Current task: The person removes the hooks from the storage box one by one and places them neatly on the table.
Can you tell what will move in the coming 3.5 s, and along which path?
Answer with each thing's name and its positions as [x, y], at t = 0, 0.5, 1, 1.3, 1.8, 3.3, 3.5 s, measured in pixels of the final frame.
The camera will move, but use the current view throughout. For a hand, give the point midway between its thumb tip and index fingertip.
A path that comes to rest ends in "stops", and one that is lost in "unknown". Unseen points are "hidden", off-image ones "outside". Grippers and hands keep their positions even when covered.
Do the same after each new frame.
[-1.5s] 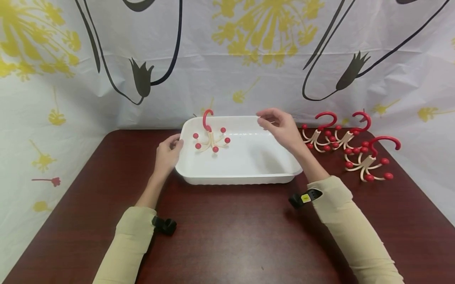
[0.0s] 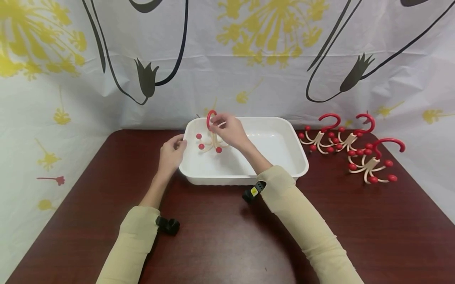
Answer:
beige multi-prong hanger with red hook and ball tips: [214, 137] [214, 138] [214, 137] [215, 134] [224, 126] [279, 120] [289, 122]
right hand: [215, 125] [213, 127] [219, 123] [221, 120] [233, 111] [299, 99] [311, 102]

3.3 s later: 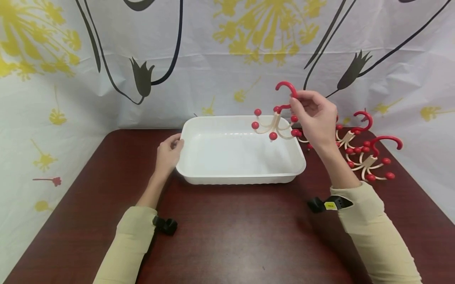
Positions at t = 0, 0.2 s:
beige multi-prong hanger with red hook and ball tips: [276, 118] [285, 120]
right hand: [296, 98] [307, 100]

